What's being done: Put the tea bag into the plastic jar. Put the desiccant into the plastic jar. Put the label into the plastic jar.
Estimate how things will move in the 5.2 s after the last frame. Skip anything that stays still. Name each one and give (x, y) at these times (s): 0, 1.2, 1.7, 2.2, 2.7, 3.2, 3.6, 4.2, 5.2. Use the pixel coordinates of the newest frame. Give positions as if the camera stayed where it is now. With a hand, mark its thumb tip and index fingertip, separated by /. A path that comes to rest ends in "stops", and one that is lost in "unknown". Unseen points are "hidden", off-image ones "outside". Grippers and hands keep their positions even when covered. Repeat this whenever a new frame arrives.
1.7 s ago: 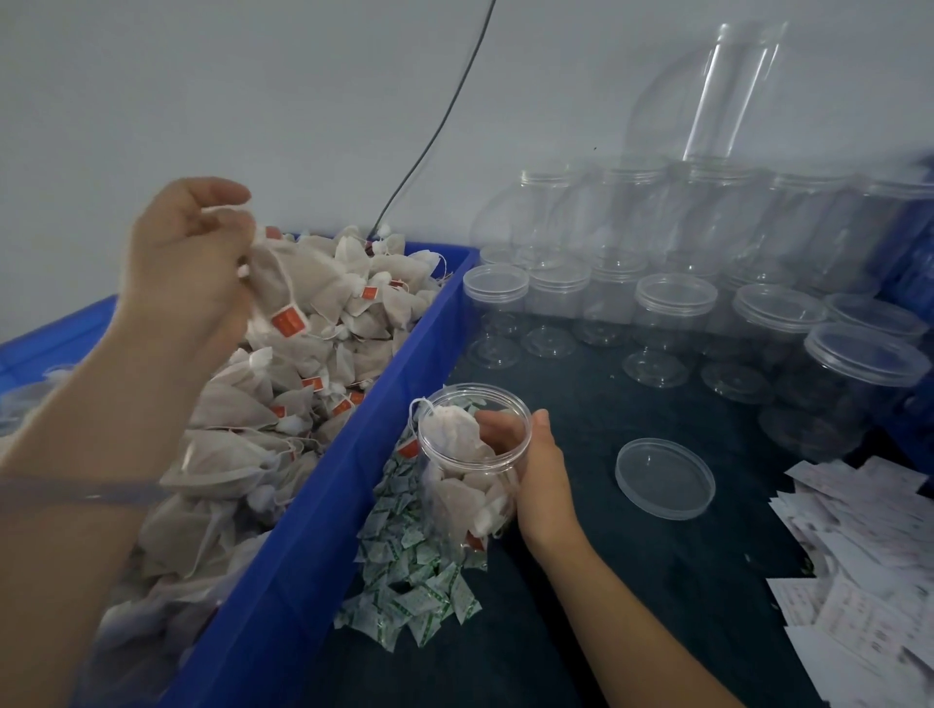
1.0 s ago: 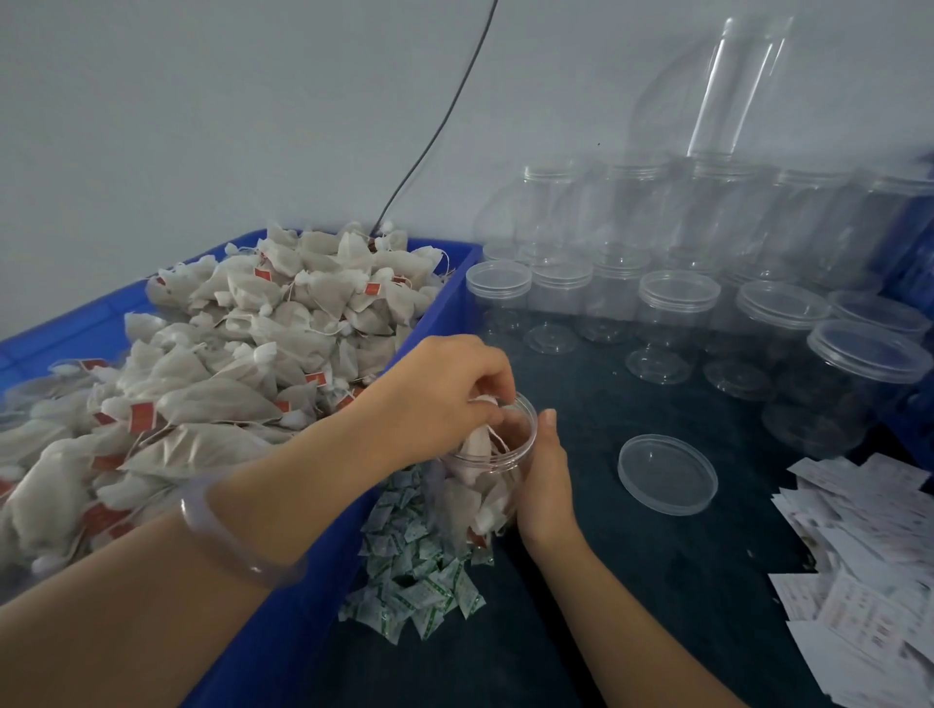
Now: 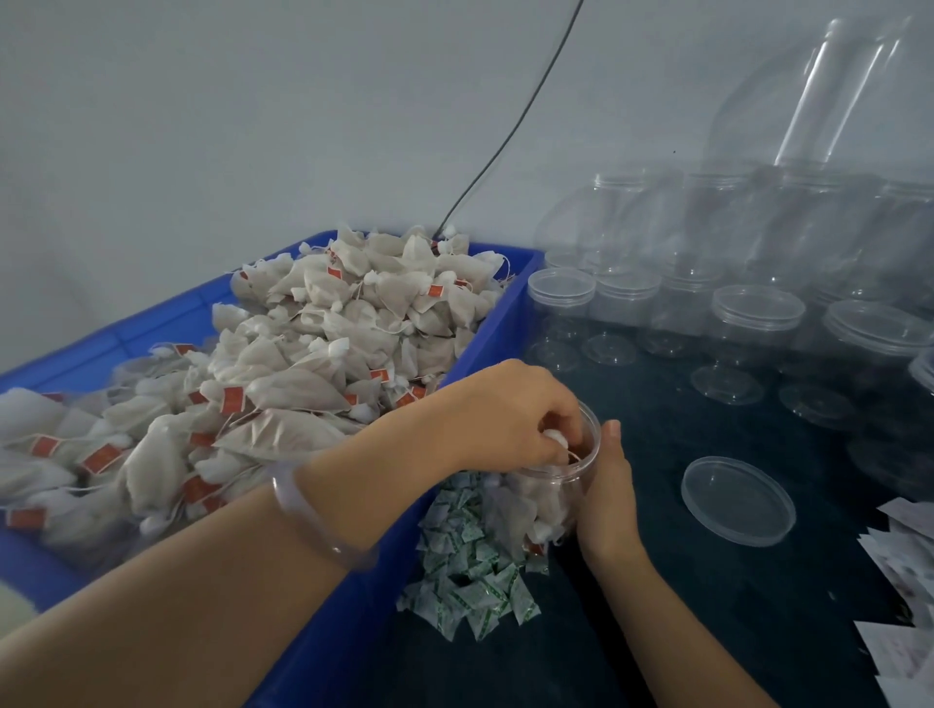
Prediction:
white tea bag with red tag: (552, 450) (695, 478) (680, 492) (679, 493) (675, 493) (694, 499) (695, 499) (692, 498) hidden
clear plastic jar of tea bags: (543, 492) (697, 519) (689, 530) (687, 532) (686, 533) (706, 539) (711, 540) (707, 540) (707, 548)
small green desiccant packet: hidden hidden (576, 428) (602, 434) (636, 441) hidden hidden hidden hidden
white paper label with red print: hidden hidden hidden hidden hidden hidden hidden (897, 552) (710, 509)
left hand: (565, 442)/(578, 445) (566, 467)/(566, 462) (564, 421)/(567, 418) (643, 447)/(692, 439) (636, 452)/(632, 439) (697, 429)/(716, 415) (630, 440)/(710, 472) (621, 443)/(698, 465) (627, 442)/(709, 460)
right hand: (602, 413)/(531, 423) (802, 468)/(703, 463) (785, 480)/(692, 474) (781, 480)/(690, 477) (776, 478)/(689, 473) (781, 478)/(690, 471) (775, 477)/(749, 474) (897, 554)/(872, 543) (683, 475)/(700, 470)

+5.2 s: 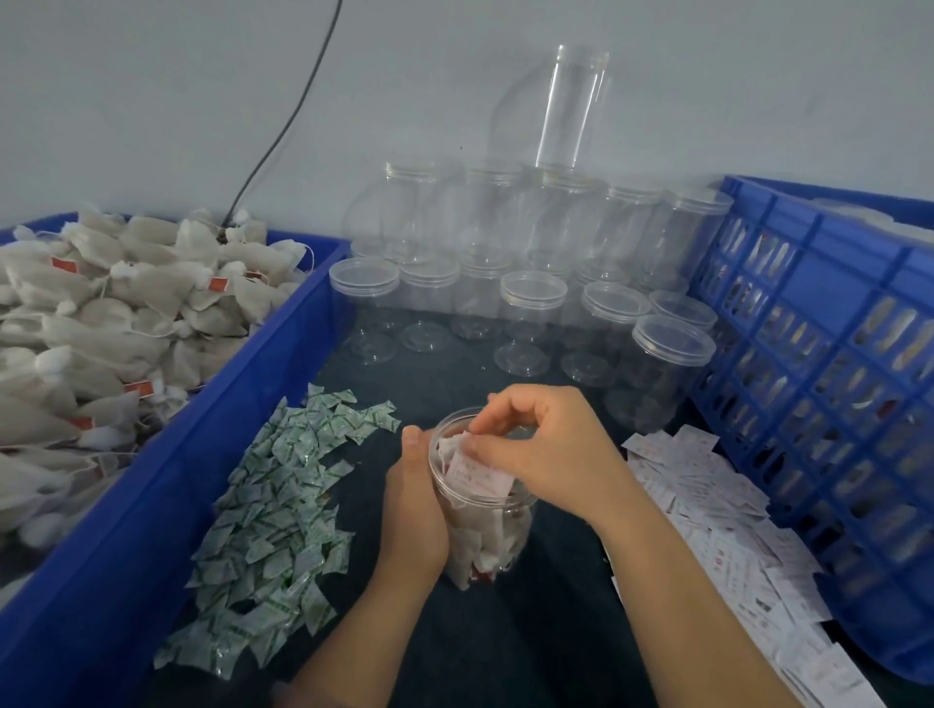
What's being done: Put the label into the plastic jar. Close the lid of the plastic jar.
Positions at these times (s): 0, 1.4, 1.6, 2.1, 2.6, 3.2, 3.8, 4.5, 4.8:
clear plastic jar of tea bags: (483, 508) (467, 489) (466, 502) stops
clear round plastic lid: hidden (510, 392) (478, 418) (459, 436) (461, 447) stops
white paper label with red print: (479, 473) (464, 515) (465, 516) hidden hidden hidden hidden hidden hidden
left hand: (410, 424)/(485, 428) (394, 413)/(467, 434) (396, 413)/(467, 429) (430, 420)/(458, 426) (410, 428)/(453, 447) (408, 428)/(444, 451) (434, 441)/(450, 456) (432, 438)/(447, 449) (427, 425)/(454, 452)
right hand: (457, 446)/(468, 439) (486, 391)/(477, 363) (430, 437)/(428, 390) (410, 462)/(389, 422) (413, 467)/(391, 435) (413, 474)/(389, 436) (418, 494)/(383, 434) (411, 486)/(394, 443) (405, 457)/(408, 400)

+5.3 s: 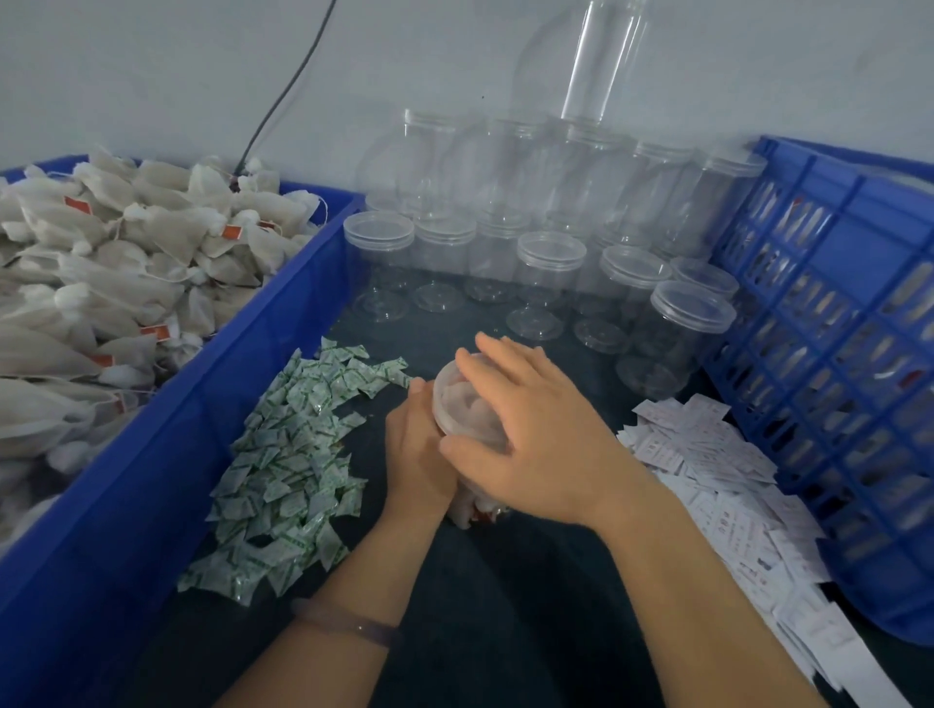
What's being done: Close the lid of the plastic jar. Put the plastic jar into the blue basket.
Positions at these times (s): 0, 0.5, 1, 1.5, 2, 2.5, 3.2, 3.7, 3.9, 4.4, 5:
clear plastic jar of tea bags: (477, 455) (485, 448) (480, 456) (480, 460) (484, 466) (486, 465) (498, 497) outside outside outside outside
clear round plastic lid: (485, 403) (490, 405) (487, 407) (486, 408) (490, 409) (488, 408) (509, 445) outside hidden outside outside
left hand: (416, 372)/(481, 403) (419, 381)/(474, 413) (440, 382)/(494, 398) (455, 391)/(490, 410) (454, 399)/(486, 411) (429, 389)/(482, 433) (433, 419)/(480, 458) outside outside outside outside
right hand: (435, 435)/(452, 344) (448, 439)/(462, 338) (423, 446)/(447, 362) (423, 452)/(443, 376) (427, 475)/(448, 385) (423, 462)/(446, 387) (433, 503)/(489, 404) outside unknown

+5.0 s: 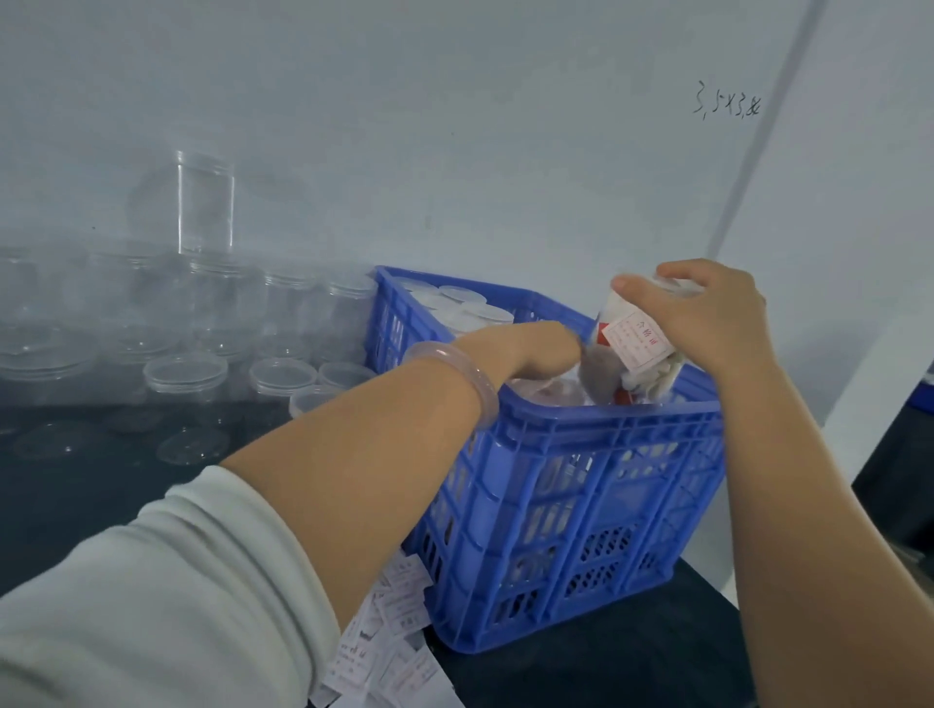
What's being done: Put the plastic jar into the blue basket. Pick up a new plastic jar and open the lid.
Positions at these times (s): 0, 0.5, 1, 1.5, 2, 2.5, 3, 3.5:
clear plastic jar of tea bags: (638, 347) (615, 376) (599, 391) hidden hidden hidden hidden hidden
clear round plastic lid: (660, 289) (625, 329) hidden hidden hidden hidden hidden hidden
white paper label with red print: (638, 340) (615, 383) hidden hidden hidden hidden hidden hidden
left hand: (561, 351)/(567, 351) (549, 365)/(549, 368) (567, 360)/(588, 366) (571, 369)/(586, 385) (351, 338)/(383, 345) (39, 495)/(50, 452) (184, 255)/(159, 225) (203, 199)/(156, 164)
right hand: (618, 270)/(652, 263) (585, 326)/(603, 317) (566, 396)/(575, 363) (566, 384)/(575, 395) (500, 317)/(495, 312) (174, 448)/(166, 446) (193, 257)/(212, 248) (205, 206)/(244, 195)

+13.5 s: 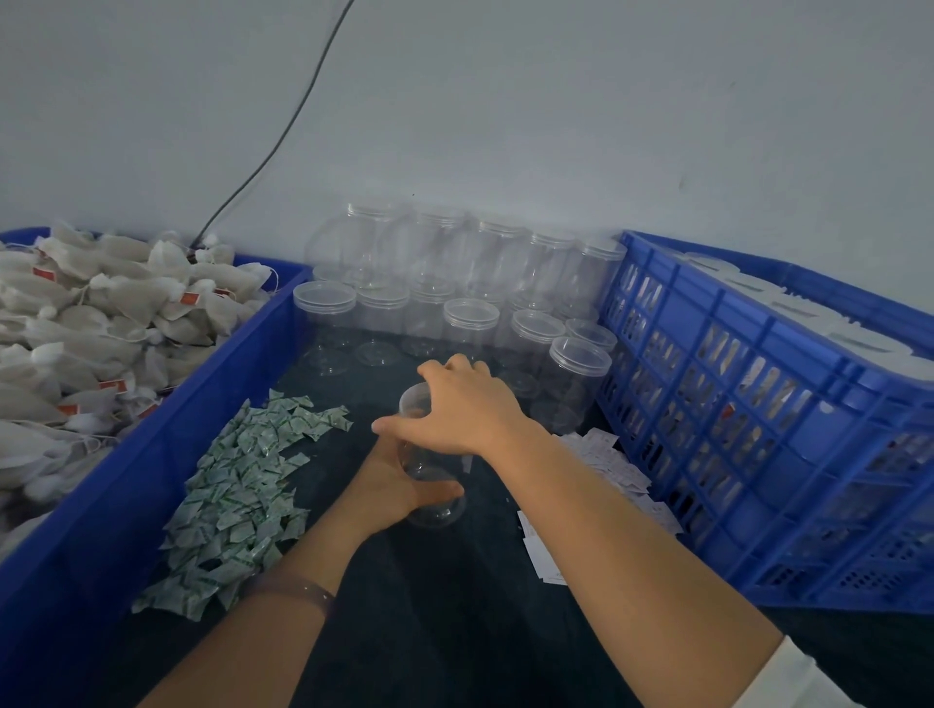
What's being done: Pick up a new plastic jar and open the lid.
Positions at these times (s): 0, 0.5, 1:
right hand: (375, 424)/(421, 369) (393, 432)/(401, 369) (394, 403)/(403, 350)

